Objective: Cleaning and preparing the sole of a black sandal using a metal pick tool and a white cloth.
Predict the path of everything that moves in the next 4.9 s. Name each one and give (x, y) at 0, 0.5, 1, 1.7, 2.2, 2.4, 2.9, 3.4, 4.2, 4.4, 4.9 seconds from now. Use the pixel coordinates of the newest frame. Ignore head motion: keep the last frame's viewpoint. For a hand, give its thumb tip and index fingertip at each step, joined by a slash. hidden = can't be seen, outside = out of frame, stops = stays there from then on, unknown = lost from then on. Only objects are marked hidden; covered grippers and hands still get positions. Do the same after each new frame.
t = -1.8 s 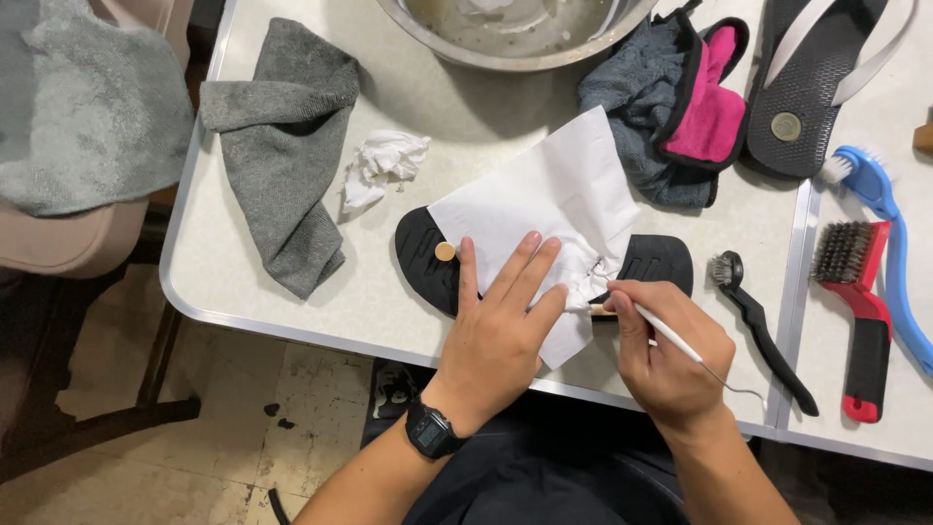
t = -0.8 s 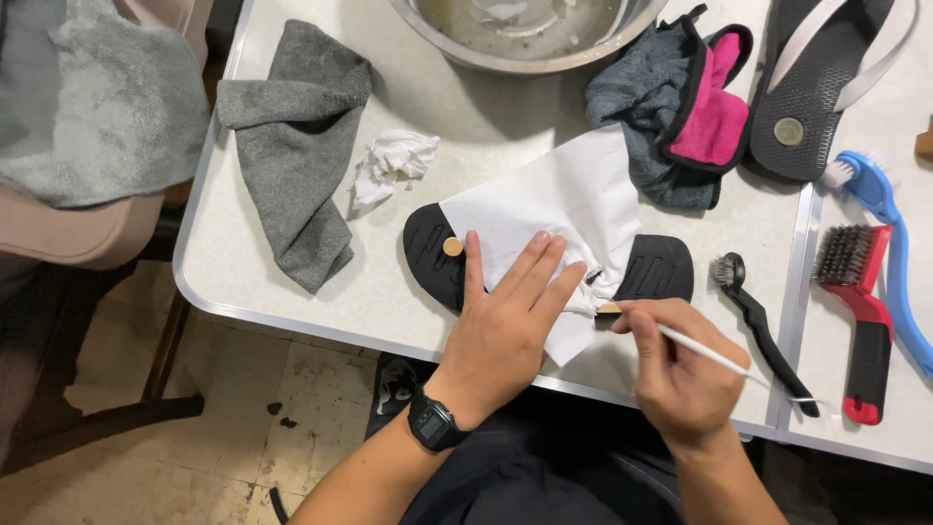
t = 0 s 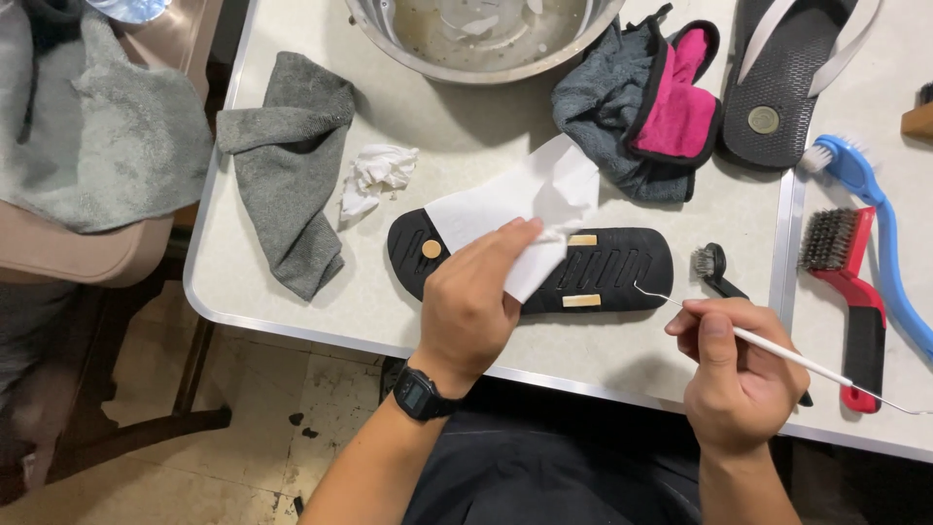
white tissue cloth: (528, 204) (536, 227) (533, 223) (538, 232) (526, 235) (508, 183) (495, 257) (533, 226) (536, 232) (537, 236) (549, 238)
metal pick with white handle: (780, 351) (635, 299) (596, 322) (659, 336) (768, 339) (785, 349) (759, 340) (709, 313) (622, 311) (616, 288) (557, 369)
left hand: (492, 268)/(532, 225) (522, 323)/(560, 282) (523, 324)/(528, 264) (525, 321)/(537, 280) (527, 291)/(542, 285) (444, 212)/(461, 165) (512, 302)/(492, 239) (536, 260)/(546, 262) (540, 324)/(547, 261) (534, 324)/(547, 260) (549, 330)/(540, 266)
right hand: (719, 308)/(697, 307) (585, 271)/(574, 273) (557, 290)/(555, 292) (600, 293)/(585, 299) (713, 320)/(688, 334) (725, 330)/(700, 341) (695, 326)/(668, 334) (645, 279)/(616, 281) (586, 283)/(581, 283) (578, 272)/(576, 274) (535, 332)/(535, 327)

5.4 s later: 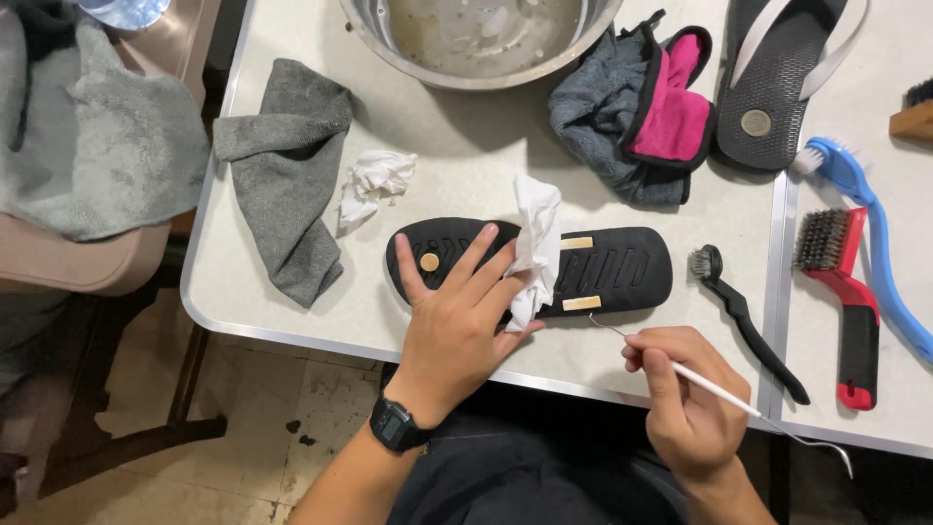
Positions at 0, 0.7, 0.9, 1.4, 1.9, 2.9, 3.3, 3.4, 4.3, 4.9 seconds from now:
white tissue cloth: (536, 245) (428, 229) (446, 223) (503, 242) (505, 242) (511, 252) (387, 225) (395, 215) (483, 285) (504, 285)
metal pick with white handle: (714, 388) (736, 384) (736, 384) (681, 334) (567, 309) (732, 330) (749, 357) (744, 356) (745, 354) (742, 348)
black sandal with grooved sole and tan plugs: (531, 270) (531, 270) (531, 270) (531, 270) (531, 270) (531, 270) (531, 270) (531, 270) (567, 291) (568, 284)
left hand: (548, 320)/(529, 278) (413, 264)/(414, 230) (434, 264)/(443, 238) (499, 292)/(508, 280) (507, 331)/(503, 280) (505, 313)/(504, 313) (379, 285)/(357, 254) (382, 273)/(355, 235) (449, 312)/(449, 281) (493, 271)/(490, 273)
right hand: (654, 346)/(632, 344) (687, 344)/(660, 341) (687, 344)/(661, 339) (616, 298)/(600, 303) (534, 281)/(535, 283) (683, 290)/(661, 295) (701, 317)/(685, 312) (695, 318)/(681, 313) (698, 319)/(678, 315) (694, 314)/(673, 312)

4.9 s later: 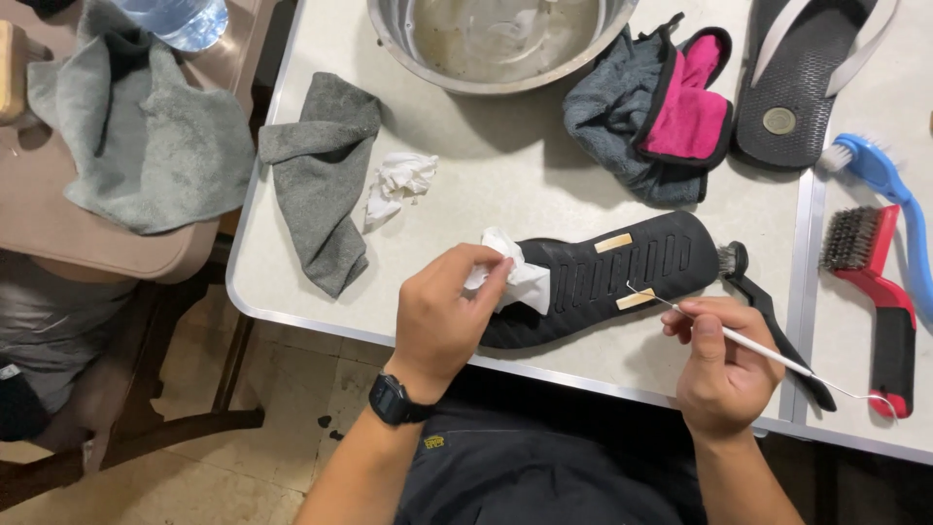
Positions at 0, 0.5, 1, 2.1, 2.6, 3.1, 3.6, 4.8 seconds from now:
white tissue cloth: (515, 277) (537, 283) (540, 290) (520, 277) (543, 272) (505, 271) (534, 278) (539, 297)
metal pick with white handle: (758, 347) (751, 348) (750, 348) (739, 324) (719, 339) (701, 336) (676, 335) (605, 331)
left hand: (504, 264)/(502, 266) (554, 301)/(525, 322) (541, 311)/(546, 291) (524, 289)/(524, 270) (552, 295)/(549, 286) (497, 286)/(503, 273) (531, 291)/(540, 281) (549, 352)/(540, 303)
right hand: (708, 312)/(688, 310) (698, 314)/(680, 310) (694, 313)/(677, 309) (686, 297)/(673, 299) (653, 303)/(643, 309) (644, 305)/(630, 309) (617, 302)/(605, 304) (566, 312)/(570, 316)

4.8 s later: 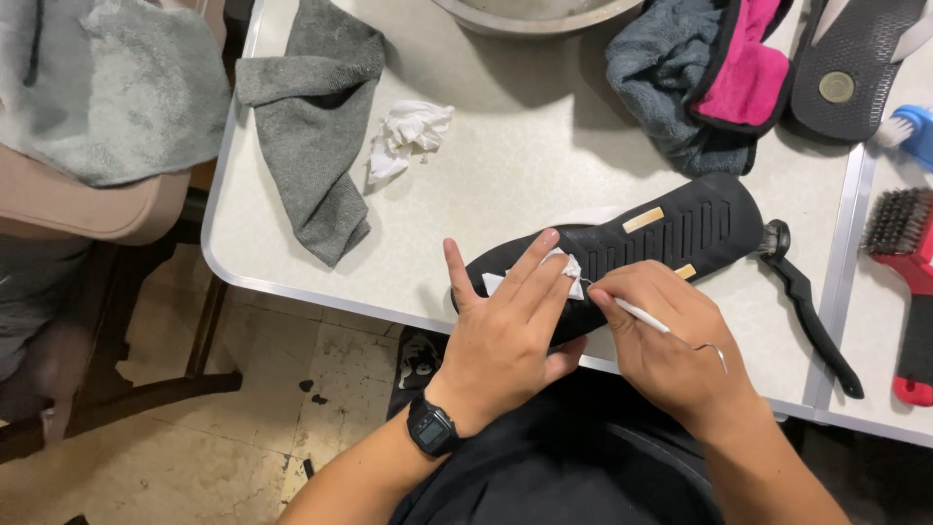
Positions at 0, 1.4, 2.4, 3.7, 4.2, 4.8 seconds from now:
white tissue cloth: (560, 273) (573, 329) (553, 257) (555, 255) (544, 262) (566, 269)
metal pick with white handle: (644, 316) (722, 365) (691, 307) (652, 283) (647, 302) (634, 285)
black sandal with grooved sole and tan plugs: (609, 262) (614, 263) (618, 256) stops
left hand: (568, 333)/(563, 280) (572, 339)/(580, 341) (553, 267)/(556, 264) (569, 276)/(560, 264) (571, 345)/(559, 267) (590, 326)/(564, 287)
right hand: (602, 295)/(602, 297) (667, 343)/(644, 342) (633, 265)/(610, 277) (607, 252)/(593, 272) (602, 284)/(595, 281) (597, 274)/(592, 279)

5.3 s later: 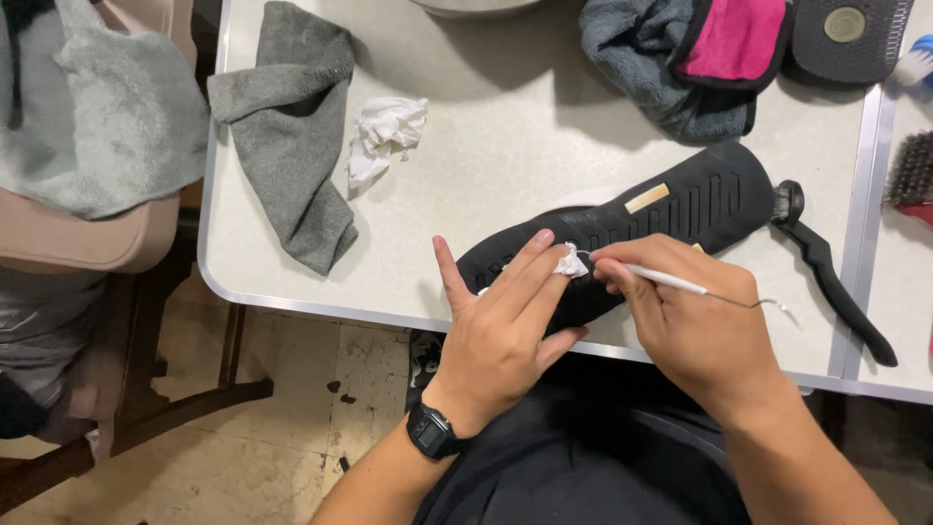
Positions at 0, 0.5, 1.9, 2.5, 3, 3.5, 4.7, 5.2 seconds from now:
white tissue cloth: (567, 262) (562, 256) (566, 311) (582, 377) (527, 360) (465, 280) (477, 240) (559, 362)
metal pick with white handle: (671, 281) (682, 291) (650, 375) (752, 403) (729, 377) (665, 333) (671, 366) (743, 415)
left hand: (584, 318)/(566, 279) (600, 336)/(555, 286) (559, 329)/(579, 320) (570, 413)/(599, 388) (504, 364)/(510, 359) (450, 278)/(448, 257) (475, 225)/(476, 202) (548, 386)/(548, 358)
right hand: (615, 261)/(599, 261) (621, 263)/(605, 257) (601, 345)/(589, 330) (666, 378)/(641, 378) (668, 363)/(637, 363) (591, 312)/(582, 309) (600, 330)/(588, 322) (643, 394)/(614, 384)

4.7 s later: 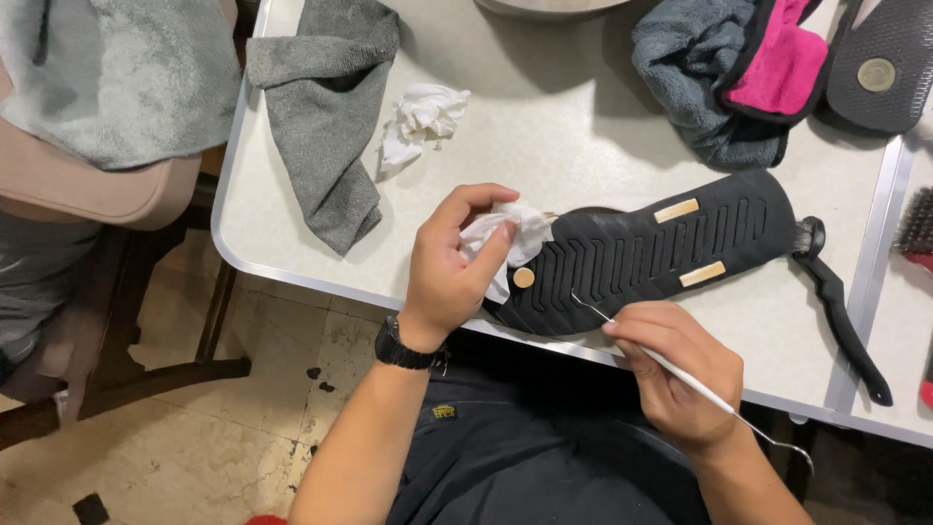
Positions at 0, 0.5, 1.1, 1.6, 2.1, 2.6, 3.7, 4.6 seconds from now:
white tissue cloth: (510, 238) (588, 366) (483, 345) (538, 250) (534, 244) (534, 254) (548, 255) (566, 275)
metal pick with white handle: (691, 382) (765, 436) (765, 427) (728, 361) (638, 346) (614, 344) (582, 393) (653, 384)
left hand: (511, 222)/(513, 199) (576, 388)/(578, 360) (473, 345)/(465, 319) (539, 238)/(510, 239) (532, 241)/(513, 232) (528, 265)/(522, 230) (549, 326)/(542, 294) (564, 337)/(557, 319)
right hand: (623, 340)/(610, 331) (667, 405)/(636, 394) (692, 403)/(662, 398) (652, 318)/(631, 315) (588, 299)/(573, 291) (567, 308)/(559, 298) (555, 345)/(551, 329) (601, 359)/(581, 343)

